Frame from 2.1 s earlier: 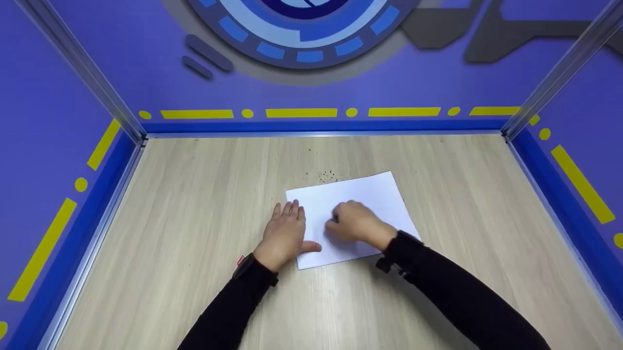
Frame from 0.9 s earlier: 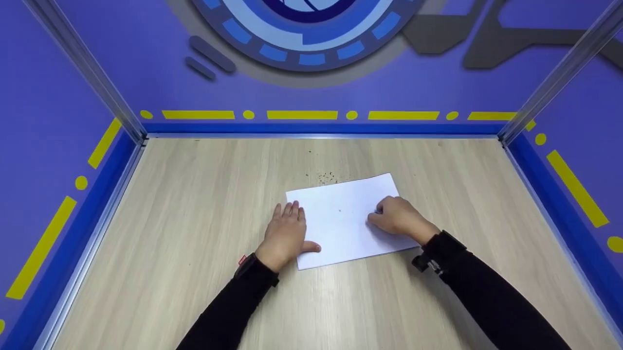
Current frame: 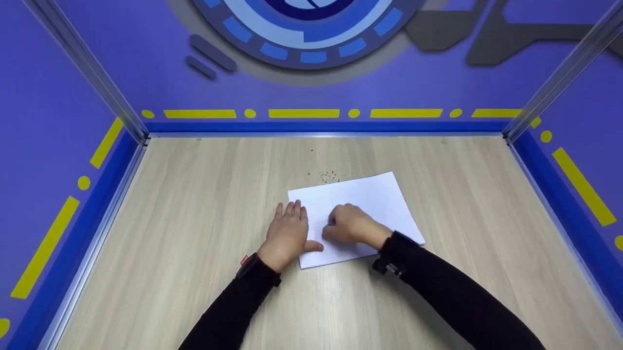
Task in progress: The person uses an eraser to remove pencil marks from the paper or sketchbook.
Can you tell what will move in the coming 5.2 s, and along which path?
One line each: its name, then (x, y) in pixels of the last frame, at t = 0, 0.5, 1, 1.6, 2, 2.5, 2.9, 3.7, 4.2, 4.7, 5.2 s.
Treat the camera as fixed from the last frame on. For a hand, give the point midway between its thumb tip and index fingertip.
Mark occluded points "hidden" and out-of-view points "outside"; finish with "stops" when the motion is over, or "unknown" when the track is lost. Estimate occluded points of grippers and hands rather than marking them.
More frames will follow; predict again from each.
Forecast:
small dark eraser: (330, 223) (386, 210) (362, 219) (322, 223) (381, 212) (377, 212) (345, 214) (312, 213) (315, 197) (322, 218) (310, 221)
right hand: (335, 237) (393, 221) (368, 228) (329, 237) (380, 225) (380, 221) (349, 225) (315, 223) (319, 205) (324, 229) (313, 228)

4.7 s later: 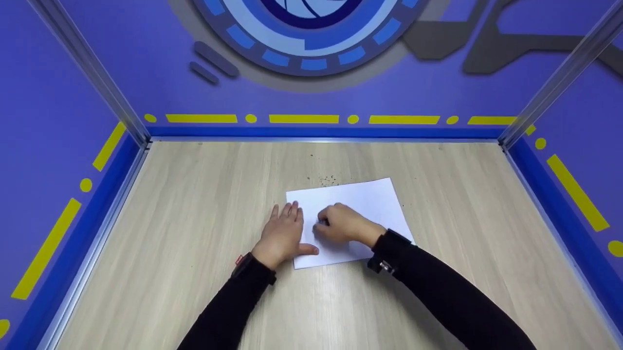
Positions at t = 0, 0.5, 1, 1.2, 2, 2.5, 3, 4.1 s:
small dark eraser: (321, 222) (310, 224) (311, 199) (315, 199) (311, 224) (312, 195) (318, 224) (386, 191)
right hand: (323, 232) (312, 231) (315, 205) (319, 208) (314, 231) (317, 202) (321, 231) (384, 201)

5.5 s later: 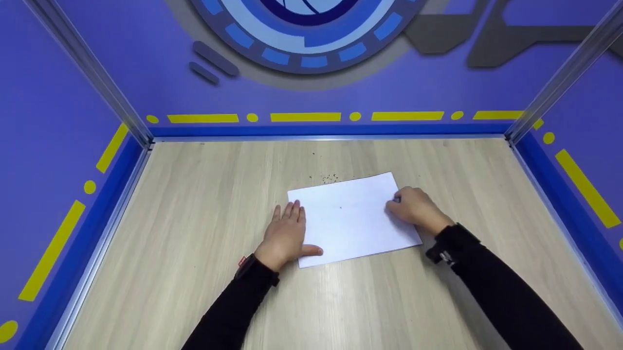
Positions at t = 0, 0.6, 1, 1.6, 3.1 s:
small dark eraser: (396, 199) (354, 216) (319, 227) (398, 209) (427, 203)
right hand: (395, 212) (357, 226) (322, 240) (395, 220) (433, 204)

